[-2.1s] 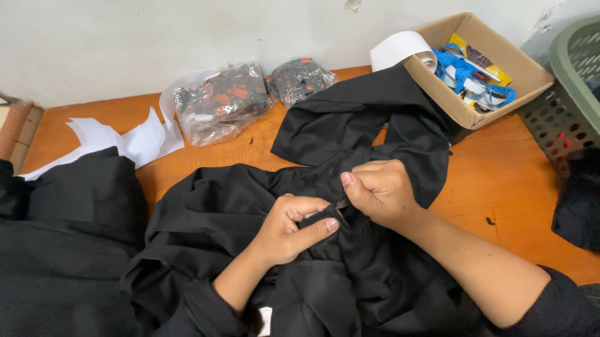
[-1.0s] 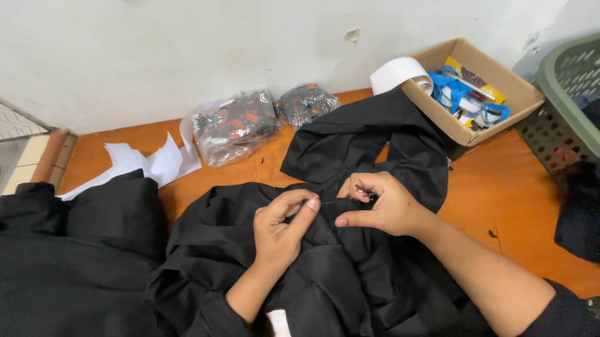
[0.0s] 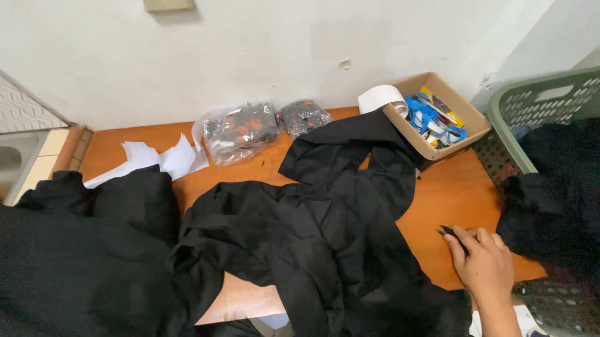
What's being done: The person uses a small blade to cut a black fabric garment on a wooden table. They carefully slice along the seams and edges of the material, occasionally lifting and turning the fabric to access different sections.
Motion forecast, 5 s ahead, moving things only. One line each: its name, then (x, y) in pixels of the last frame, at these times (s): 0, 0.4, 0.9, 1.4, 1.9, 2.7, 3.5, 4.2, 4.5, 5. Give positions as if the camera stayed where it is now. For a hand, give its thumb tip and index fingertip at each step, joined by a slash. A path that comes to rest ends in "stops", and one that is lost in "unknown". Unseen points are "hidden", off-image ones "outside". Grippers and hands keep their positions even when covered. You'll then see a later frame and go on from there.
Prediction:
black fabric garment: (328, 234) (326, 238) (318, 250) (304, 264) (301, 258) (300, 254) (295, 259) stops
left hand: (224, 324)/(235, 325) (306, 302)/(316, 281) (250, 311)/(257, 287) outside/(261, 335) outside/(240, 330) outside/(210, 324) outside outside outside outside
right hand: (448, 239)/(454, 228) (394, 264)/(342, 247) outside outside outside/(272, 327) (325, 287)/(319, 292) (332, 286)/(329, 303) (346, 328)/(365, 335) outside outside

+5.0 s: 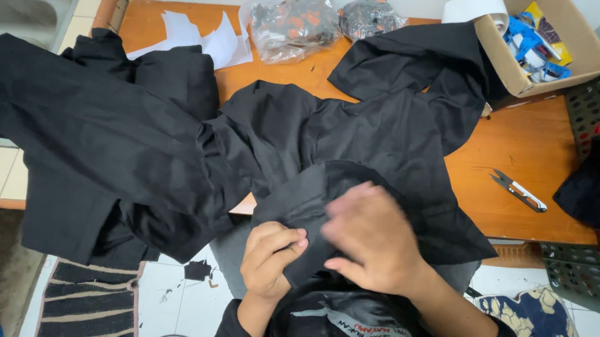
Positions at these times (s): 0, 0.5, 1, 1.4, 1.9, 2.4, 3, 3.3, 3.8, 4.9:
black fabric garment: (345, 161) (340, 163) (342, 168) (341, 169) (347, 174) (348, 170) stops
left hand: (299, 245)/(305, 244) (302, 254)/(288, 233) (233, 245)/(275, 221) (291, 224)/(274, 185) (304, 220)/(319, 224) (312, 226)/(323, 247) (316, 214)/(331, 233) (316, 217)/(332, 242) (315, 226)/(334, 247) (314, 221)/(337, 244)
right hand: (323, 262)/(327, 231) (327, 272)/(327, 233) (363, 200)/(355, 188) (385, 188)/(397, 159) (438, 141)/(434, 131) (357, 231)/(346, 214) (373, 218)/(366, 225) (357, 214)/(350, 212) (369, 214)/(363, 225) (403, 219)/(395, 228)

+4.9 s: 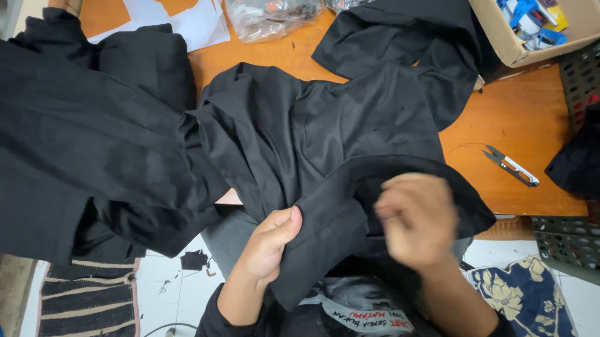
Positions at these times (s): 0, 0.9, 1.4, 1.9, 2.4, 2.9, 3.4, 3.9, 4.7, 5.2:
small thread snips: (511, 166) (519, 164) (373, 256) (362, 244) (358, 239) (356, 234) (355, 229) (390, 239) (370, 247) (390, 225)
left hand: (299, 210)/(324, 233) (290, 205)/(303, 218) (319, 222)/(327, 230) (320, 220)/(312, 240) (321, 218)/(322, 233) (321, 216)/(326, 231) (320, 215)/(330, 227) (318, 210)/(321, 226) (320, 207)/(311, 230) (312, 204)/(320, 188)
right hand: (391, 204)/(382, 213) (523, 172)/(525, 158) (372, 255)/(357, 247) (361, 243)/(348, 248) (359, 241)/(348, 252) (357, 235)/(347, 246) (356, 233)/(345, 241) (394, 235)/(382, 235) (347, 235)/(346, 243) (371, 225)/(379, 208)

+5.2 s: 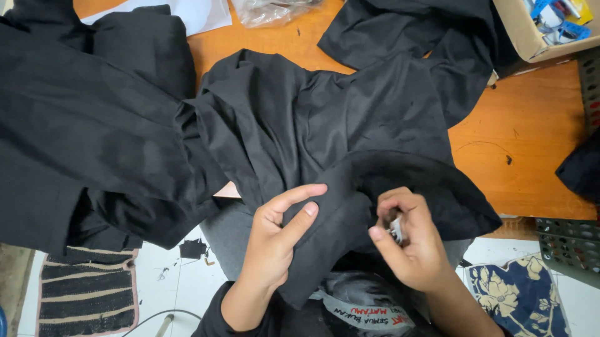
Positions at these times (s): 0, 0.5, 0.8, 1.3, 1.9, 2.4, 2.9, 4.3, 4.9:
small thread snips: (397, 229) (373, 218) (366, 217) (362, 217) (391, 231) (414, 238) (388, 254) (404, 225) (402, 209)
left hand: (316, 205)/(324, 188) (343, 234)/(329, 197) (341, 230)/(328, 200) (338, 230)/(330, 200) (331, 228)/(328, 200) (311, 215)/(316, 178) (316, 216)/(323, 182) (315, 205)/(322, 180) (327, 225)/(330, 210)
right hand: (377, 228)/(386, 210) (370, 218)/(363, 202) (367, 210)/(354, 205) (362, 209)/(349, 206) (373, 259)/(373, 203) (390, 222)/(386, 225) (365, 220)/(358, 221) (367, 226)/(379, 186) (376, 194)/(383, 188)

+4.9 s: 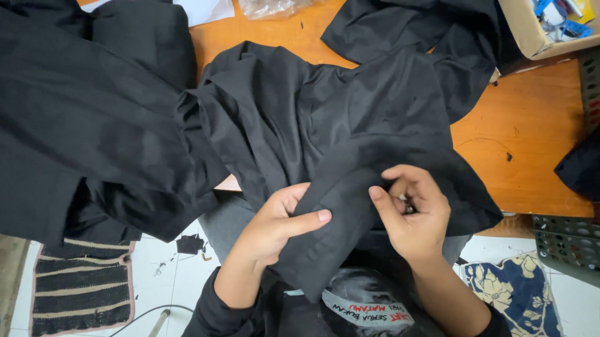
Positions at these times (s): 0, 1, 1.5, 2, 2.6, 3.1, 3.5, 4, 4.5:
small thread snips: (405, 202) (388, 242) (379, 252) (365, 246) (361, 244) (371, 246) (364, 244) (368, 247) (413, 233)
left hand: (330, 217)/(333, 203) (330, 213)/(327, 206) (332, 211)/(326, 196) (334, 207)/(329, 191) (334, 205)/(330, 188) (334, 206)/(330, 187) (338, 209)/(334, 188) stops
right hand: (379, 187)/(387, 182) (364, 228)/(363, 238) (371, 255)/(369, 229) (360, 247)/(362, 232) (358, 246)/(361, 230) (365, 246)/(366, 234) (360, 247)/(363, 234) (361, 246)/(365, 232) (369, 265)/(398, 242)

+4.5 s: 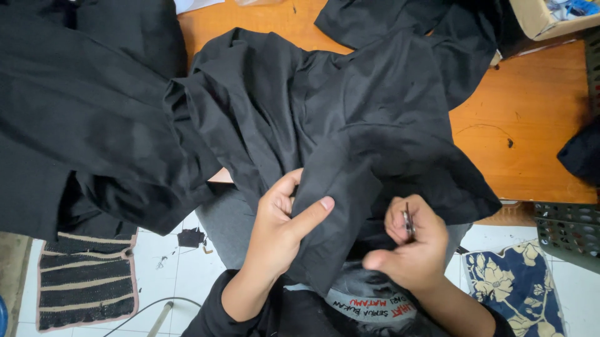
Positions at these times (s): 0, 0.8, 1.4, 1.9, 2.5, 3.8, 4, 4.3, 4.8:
black fabric garment: (333, 131) (338, 135) (341, 155) (343, 199) (352, 211) (338, 152) (337, 154) (339, 158) (341, 165)
small thread snips: (409, 223) (462, 183) (390, 296) (422, 333) outside (390, 240) (383, 252) (384, 276) (430, 269)
left hand: (331, 200)/(329, 182) (323, 235)/(319, 206) (321, 227)/(336, 219) (351, 299)/(343, 253) (335, 273)/(336, 253) (317, 226)/(329, 223) (317, 245)/(339, 222) (330, 286)/(340, 240) (309, 261)/(302, 254)
right hand: (364, 257)/(394, 233) (421, 166)/(445, 195) (341, 271)/(390, 290) (388, 291)/(411, 322) (377, 314)/outside (351, 228)/(391, 235) (363, 231)/(383, 237) (350, 247)/(385, 254) (394, 245)/(431, 264)

